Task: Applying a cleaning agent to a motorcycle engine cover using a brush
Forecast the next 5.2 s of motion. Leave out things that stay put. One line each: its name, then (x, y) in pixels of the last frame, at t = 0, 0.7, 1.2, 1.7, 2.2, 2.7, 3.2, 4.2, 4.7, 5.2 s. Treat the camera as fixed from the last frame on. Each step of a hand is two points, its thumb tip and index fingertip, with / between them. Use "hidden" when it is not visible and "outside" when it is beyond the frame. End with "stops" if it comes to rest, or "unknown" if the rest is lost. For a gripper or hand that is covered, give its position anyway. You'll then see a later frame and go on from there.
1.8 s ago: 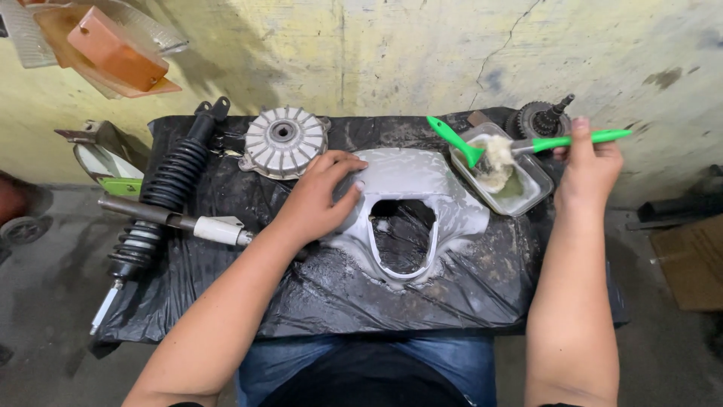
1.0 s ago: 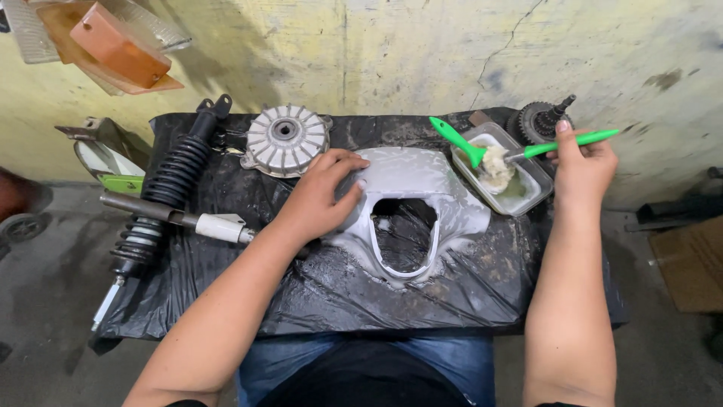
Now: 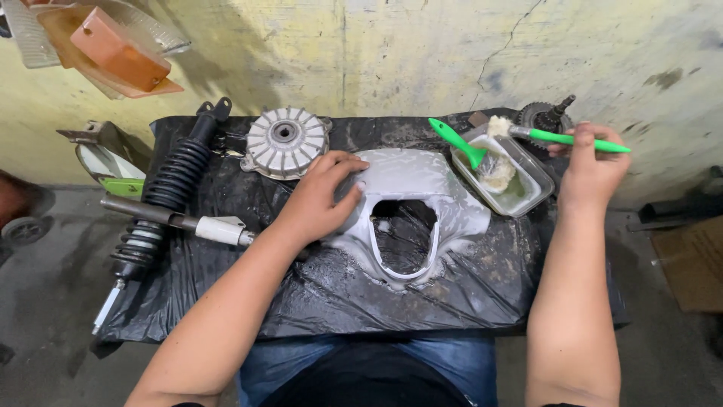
green-handled paintbrush: (554, 137) (532, 144) (490, 169) (446, 171) (490, 165) (437, 175) (487, 157) (402, 167) (397, 147) (395, 136)
left hand: (359, 186)/(366, 166) (359, 187)/(366, 166) (356, 190)/(365, 169) (357, 190)/(364, 169) (357, 190)/(364, 169) (357, 191)/(364, 170) (356, 190)/(364, 169) (327, 173)/(342, 157) (315, 158)/(330, 143) (284, 143)/(312, 135)
right hand: (584, 122)/(578, 135) (571, 126)/(557, 135) (519, 145)/(507, 158) (462, 162)/(456, 160) (513, 148)/(505, 160) (453, 167)/(445, 167) (512, 144)/(501, 154) (416, 153)/(415, 162) (406, 138)/(408, 145) (392, 121)/(406, 131)

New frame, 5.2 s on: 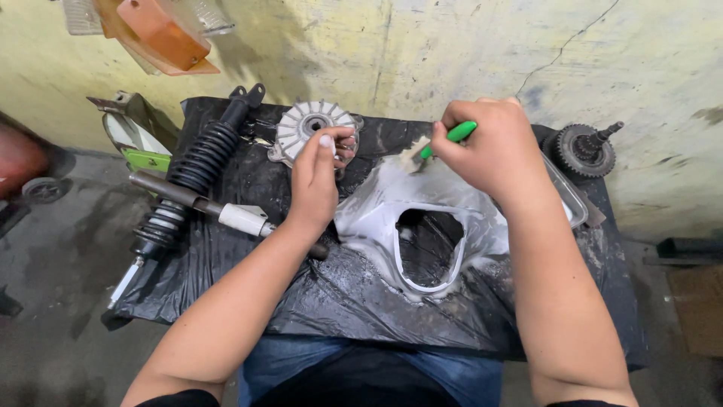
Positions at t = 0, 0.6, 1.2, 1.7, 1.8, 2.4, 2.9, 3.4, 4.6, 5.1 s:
green-handled paintbrush: (438, 145) (442, 150) (524, 157) (397, 235) (404, 232) (542, 179) (503, 188) (522, 170) (506, 180) (533, 180)
left hand: (322, 139)/(350, 133) (331, 139)/(354, 135) (368, 162)/(380, 159) (348, 146)/(368, 148) (348, 147)/(368, 148) (359, 149)/(371, 153) stops
right hand: (438, 128)/(451, 141) (451, 140)/(458, 149) (552, 128)/(548, 152) (397, 233)/(404, 234) (406, 226)/(413, 228) (567, 151)/(562, 170) (517, 131)/(506, 164) (564, 117)/(543, 147) (536, 123)/(527, 152) (561, 128)/(556, 154)

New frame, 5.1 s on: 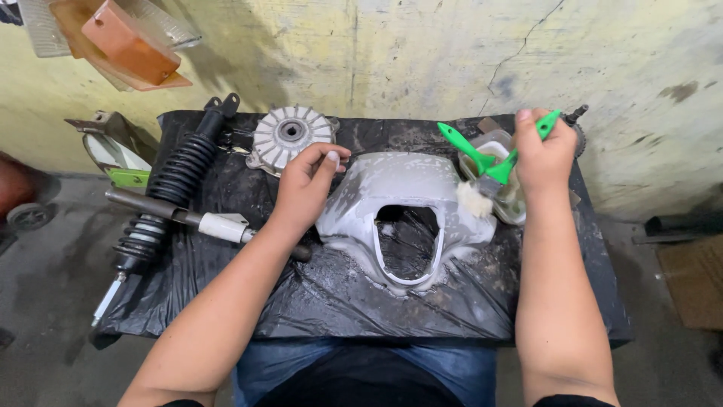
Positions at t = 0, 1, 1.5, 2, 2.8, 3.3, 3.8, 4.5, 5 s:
green-handled paintbrush: (505, 168) (489, 157) (493, 162) (389, 178) (414, 190) (415, 182) (421, 174) (410, 203) (410, 197)
left hand: (330, 154)/(345, 152) (331, 154)/(346, 152) (332, 154)/(345, 150) (313, 144)/(326, 133) (315, 147)/(331, 141) (317, 147)/(333, 142) (323, 155)/(332, 140) (336, 164)/(338, 165) (337, 162)/(338, 159)
right hand: (526, 115)/(524, 141) (484, 127)/(495, 160) (502, 122)/(504, 162) (393, 183)/(396, 178) (434, 174)/(426, 188) (436, 168)/(427, 183) (443, 159)/(433, 173) (426, 176)/(423, 197) (428, 174)/(423, 192)

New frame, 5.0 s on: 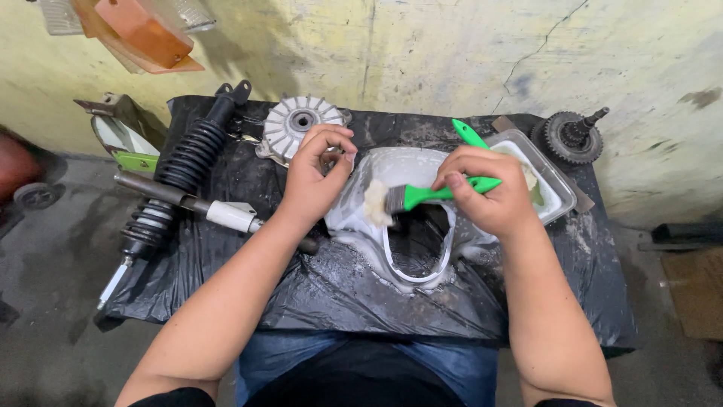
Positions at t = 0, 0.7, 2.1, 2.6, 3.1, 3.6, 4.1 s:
green-handled paintbrush: (425, 194) (426, 192) (432, 204) (428, 208) (454, 168) (422, 181) (418, 183)
left hand: (349, 155)/(351, 152) (355, 156)/(355, 150) (354, 155)/(358, 154) (361, 159)/(359, 154) (364, 161)/(360, 153) (361, 159)/(362, 154) (356, 159)/(362, 155)
right hand: (446, 172)/(437, 190) (448, 169)/(438, 188) (455, 170)/(448, 194) (448, 177)/(441, 204) (494, 149)/(476, 172) (448, 165)/(434, 187) (445, 163)/(429, 189)

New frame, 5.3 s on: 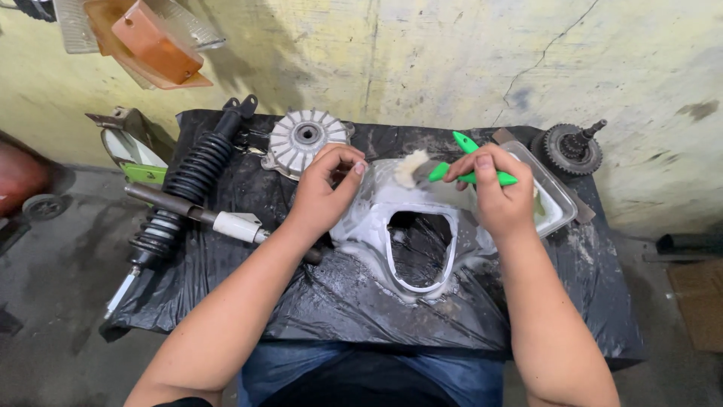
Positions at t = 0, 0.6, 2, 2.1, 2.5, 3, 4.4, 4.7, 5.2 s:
green-handled paintbrush: (450, 172) (488, 173) (459, 194) (456, 194) (511, 186) (494, 192) (504, 193) (503, 197) (490, 191)
left hand: (360, 165)/(364, 164) (361, 170)/(367, 165) (370, 177)/(371, 167) (370, 175)/(371, 168) (367, 173)/(372, 167) stops
right hand: (479, 151)/(457, 176) (533, 141)/(506, 162) (516, 158)/(481, 171) (506, 157)/(474, 170) (571, 143)/(535, 159) (481, 160)/(482, 175) (487, 160)/(487, 186) (489, 165)/(485, 196) (490, 160)/(476, 185)

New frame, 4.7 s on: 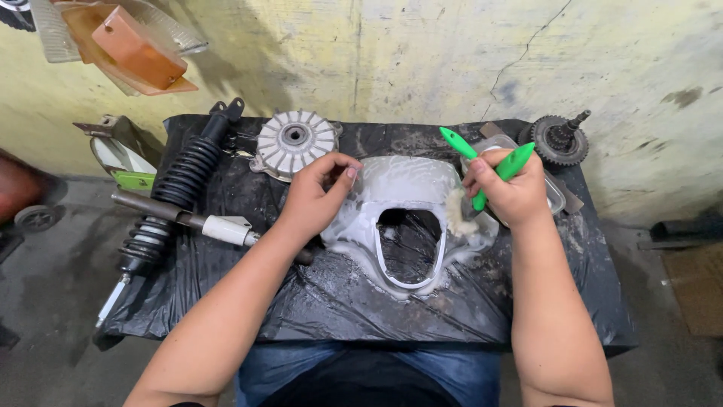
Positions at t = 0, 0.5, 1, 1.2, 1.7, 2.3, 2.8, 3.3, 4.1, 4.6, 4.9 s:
green-handled paintbrush: (488, 190) (475, 185) (444, 193) (465, 175) (450, 187) (445, 184) (433, 185) (460, 178) (428, 179) (473, 187) (494, 185)
right hand: (472, 159)/(470, 190) (472, 154)/(461, 179) (439, 174)/(432, 186) (460, 150)/(457, 166) (446, 164)/(439, 179) (442, 165)/(434, 175) (429, 165)/(421, 174) (459, 153)/(461, 169) (408, 183)/(412, 184) (465, 154)/(459, 183) (493, 133)/(475, 162)

